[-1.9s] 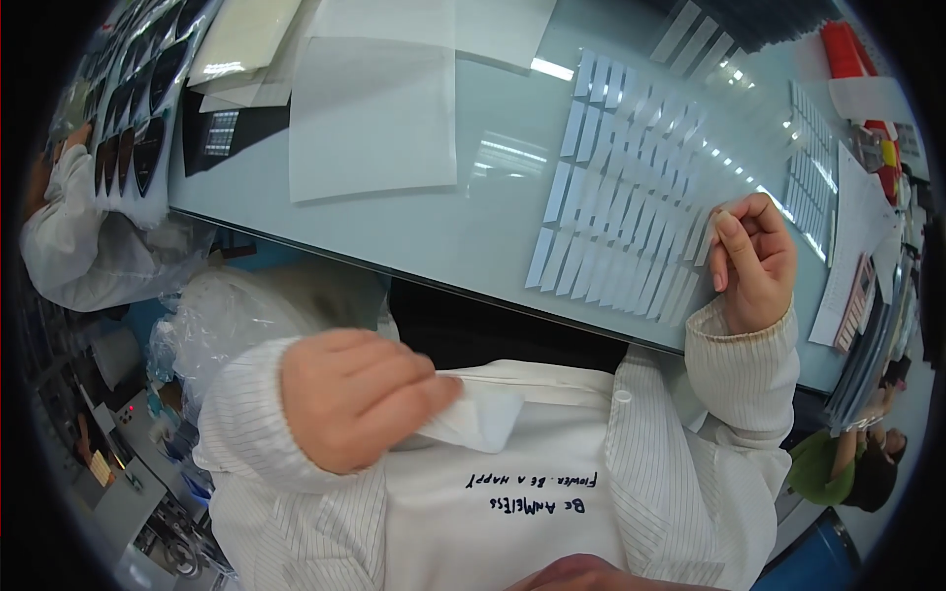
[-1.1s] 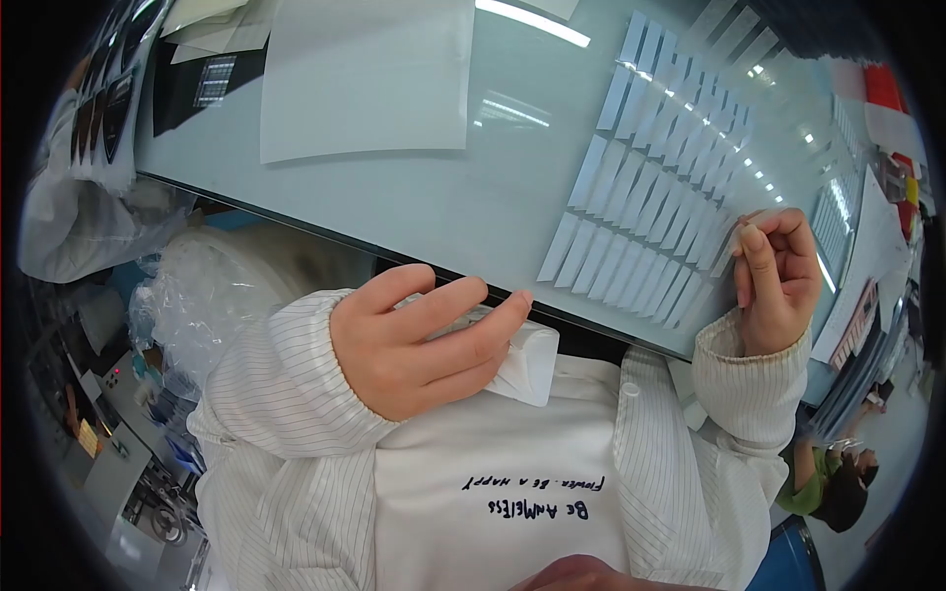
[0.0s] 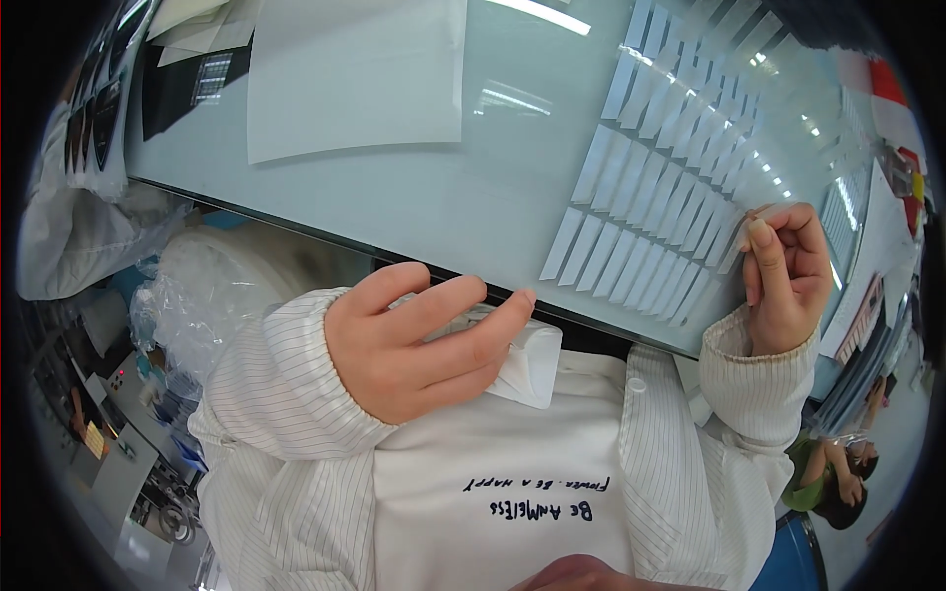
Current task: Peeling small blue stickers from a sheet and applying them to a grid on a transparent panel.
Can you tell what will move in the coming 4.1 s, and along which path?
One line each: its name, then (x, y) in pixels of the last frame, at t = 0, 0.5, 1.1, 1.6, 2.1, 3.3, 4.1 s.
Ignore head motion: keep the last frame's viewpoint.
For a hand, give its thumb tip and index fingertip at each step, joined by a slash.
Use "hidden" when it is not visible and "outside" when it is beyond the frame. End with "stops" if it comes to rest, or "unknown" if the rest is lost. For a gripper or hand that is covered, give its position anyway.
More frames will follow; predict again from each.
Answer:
white knotted cloth pad: (517, 362) (519, 362) (521, 362) (521, 363) (522, 361) (551, 362) (553, 365)
left hand: (466, 330)/(476, 338) (463, 329)/(479, 337) (464, 329)/(477, 339) (466, 330)/(476, 340) (467, 319)/(465, 333) (487, 334)/(492, 331) (493, 342)/(495, 341)

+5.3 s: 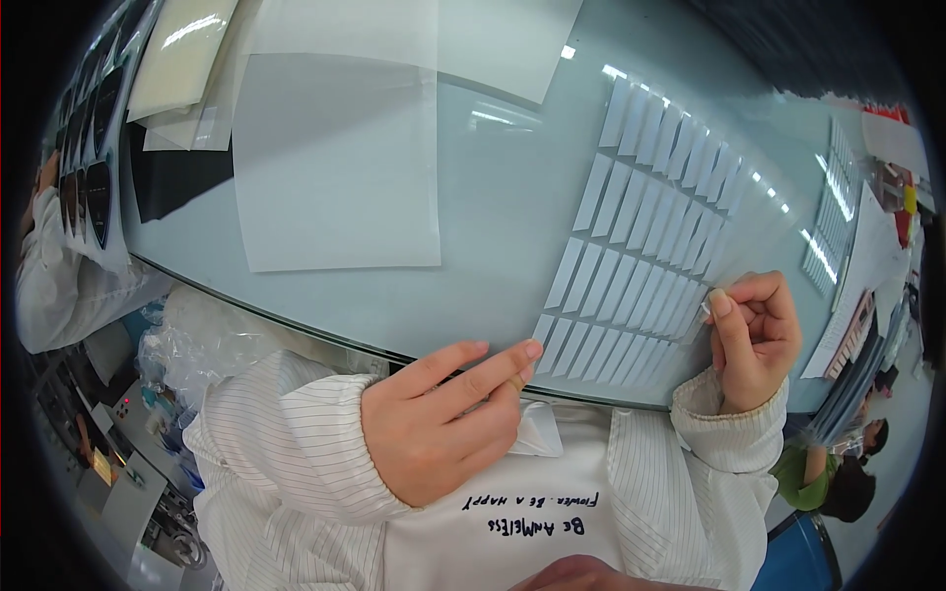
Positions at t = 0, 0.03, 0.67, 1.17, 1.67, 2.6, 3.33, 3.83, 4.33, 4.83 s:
white knotted cloth pad: (535, 430) (535, 430) (534, 429) (535, 429) (534, 430) (531, 406) (664, 110) (587, 389) (682, 319) (736, 200)
sheet of blue strips: (643, 248) (643, 247) (646, 245) (647, 244) (646, 244) (632, 241) (623, 245) (625, 242) (647, 221) (634, 253)
left hand: (486, 414)/(482, 417) (485, 414)/(483, 417) (486, 412)/(481, 417) (486, 412)/(484, 417) (487, 409)/(484, 414) (497, 423)/(542, 421) (604, 95)/(666, 100) (526, 374)/(577, 368) (621, 299)/(676, 287) (697, 182)/(738, 197)
right hand: (720, 298)/(731, 297) (719, 299)/(731, 297) (718, 301)/(730, 300) (717, 299)/(730, 299) (717, 297)/(729, 297) (709, 278)/(718, 279) (695, 280)/(702, 279) (693, 275)/(700, 272) (711, 275)/(711, 270) (754, 246)/(752, 230)

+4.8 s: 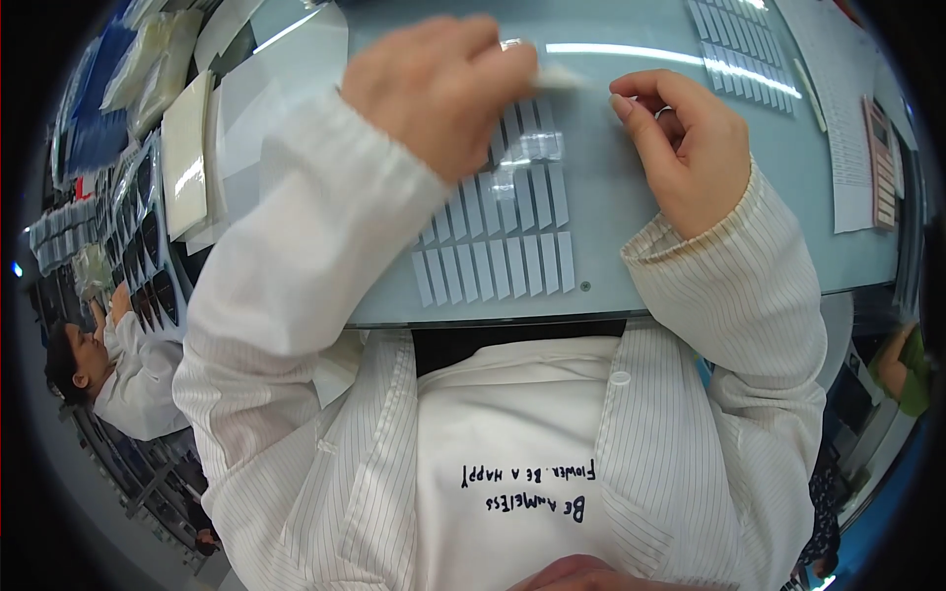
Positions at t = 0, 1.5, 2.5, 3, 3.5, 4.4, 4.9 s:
white knotted cloth pad: (547, 75) (560, 113) (498, 369) (535, 381) (300, 249) stops
left hand: (482, 91)/(520, 72) (499, 123)/(501, 112) (460, 361)/(478, 346) (511, 362)/(527, 353) (461, 348)/(450, 278) (494, 329)/(510, 278) (498, 327)/(510, 278)
right hand: (627, 102)/(624, 91) (622, 104)/(620, 86) (627, 105)/(627, 90) (627, 113)/(625, 93) (561, 67)/(544, 18) (528, 107)/(504, 89) (512, 148)/(487, 135)

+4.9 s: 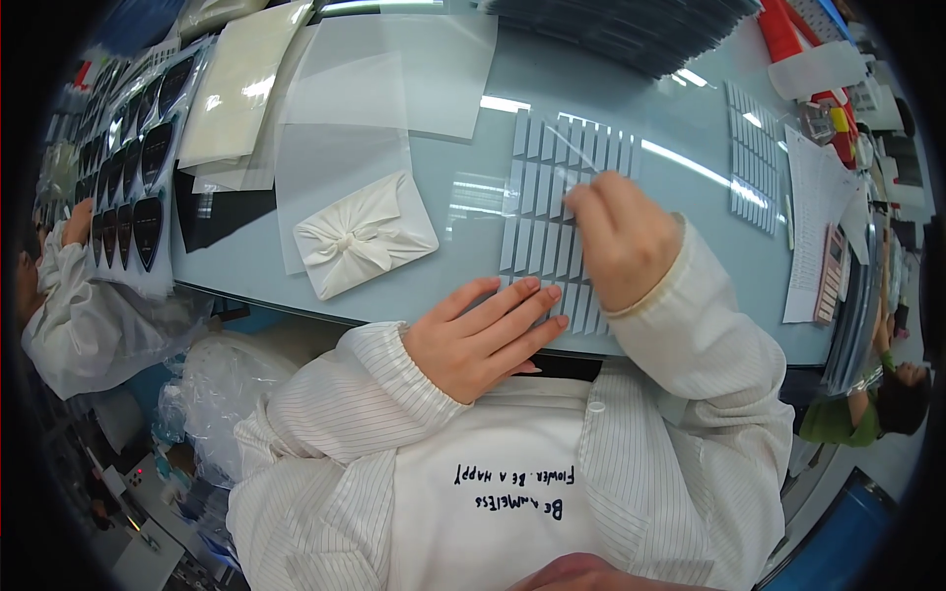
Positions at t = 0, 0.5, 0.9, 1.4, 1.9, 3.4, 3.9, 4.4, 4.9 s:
sheet of blue strips: (565, 223) (565, 223) (565, 223) (565, 223) (565, 223) (565, 223) (565, 223) (565, 223) (706, 232)
clear protective film: (565, 185) (561, 237) (532, 235) (539, 299) (511, 332) (534, 261) (573, 220) hidden hidden
left hand: (524, 361)/(558, 319) (522, 364)/(539, 329) (525, 364)/(544, 322) (527, 332)/(558, 312) (517, 345)/(553, 311) (495, 356)/(525, 306) (499, 331)/(531, 292) (489, 323)/(515, 286) (491, 325)/(518, 292)
right hand: (595, 216)/(583, 199) (538, 301)/(538, 292) (568, 288)/(567, 277) (507, 387)/(523, 376) (464, 443)/(487, 433) (562, 333)/(571, 319) (663, 155)/(678, 115) (653, 327)/(641, 276) (755, 257)/(749, 247)

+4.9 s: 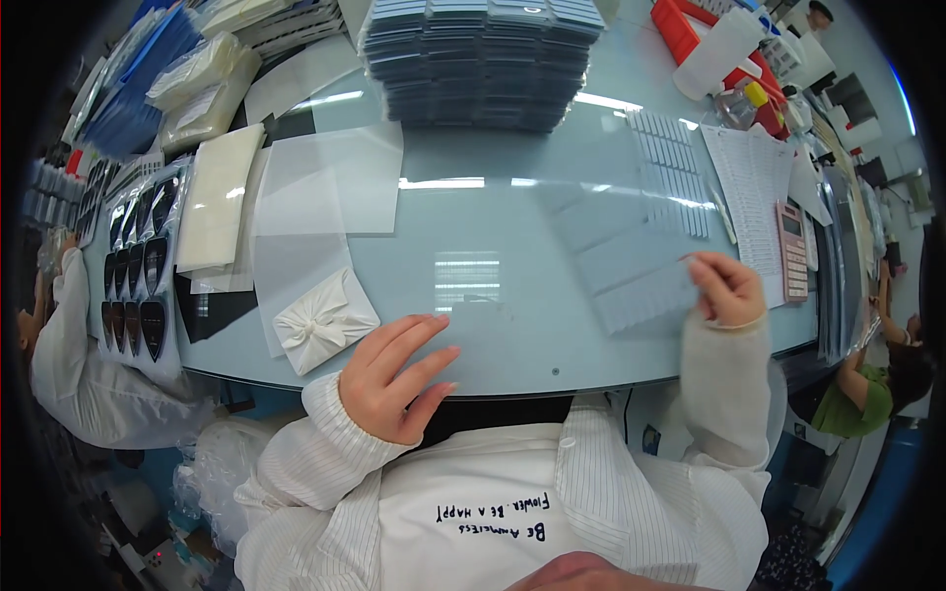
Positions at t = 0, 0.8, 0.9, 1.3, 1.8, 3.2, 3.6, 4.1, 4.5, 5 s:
sheet of blue strips: (628, 259) (671, 171) stops
sheet of blue strips: (485, 10) (485, 10) outside outside outside (434, 98) (513, 117) (508, 286) stops
left hand: (437, 382)/(450, 350) (394, 34)/outside (398, 33)/outside (391, 8)/outside outside (349, 36)/(347, 8) (464, 180)/(475, 153) (463, 137)/(486, 66) (410, 6)/(407, 0) outside
right hand: (689, 265)/(684, 258) (694, 207)/(700, 195) (693, 210)/(697, 201) (696, 207)/(698, 205) (694, 209)/(696, 206) (692, 209)/(693, 206) (695, 208)/(696, 207) (689, 215)/(691, 213) stops

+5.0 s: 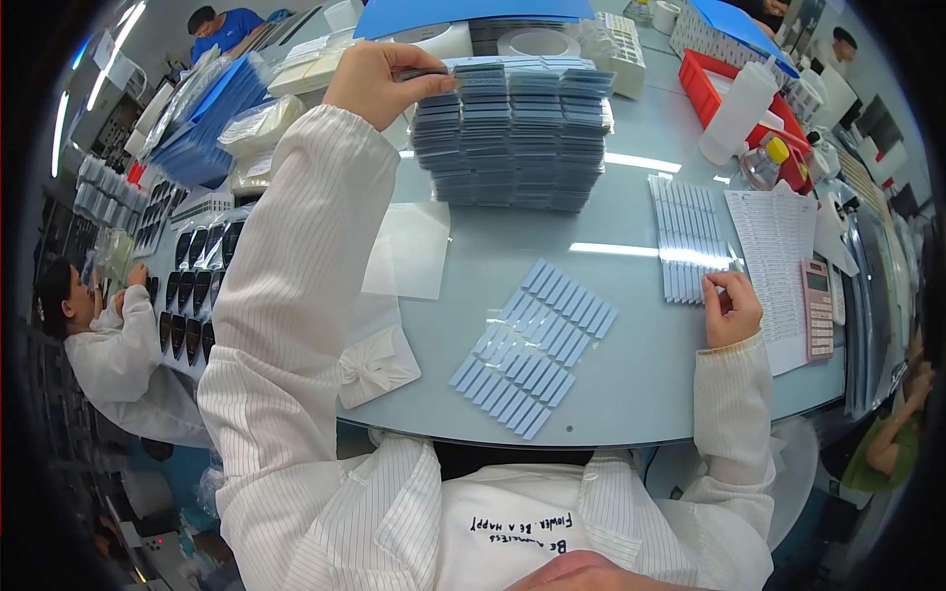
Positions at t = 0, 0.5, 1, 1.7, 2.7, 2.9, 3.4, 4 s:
sheet of blue strips: (520, 68) (518, 67) (521, 73) (498, 85) (506, 338) (506, 337) (507, 339) (512, 343)
left hand: (447, 86)/(441, 75) (451, 86)/(436, 73) (445, 91)/(457, 80) (416, 23)/outside (500, 421)/(514, 397) (491, 417)/(507, 401) stops
right hand: (709, 282)/(710, 280) (707, 280)/(710, 280) (706, 282)/(709, 282) (708, 276)/(711, 276) (641, 338)/(643, 328) (623, 318)/(625, 285) (594, 286)/(593, 265) (579, 285)/(597, 273)

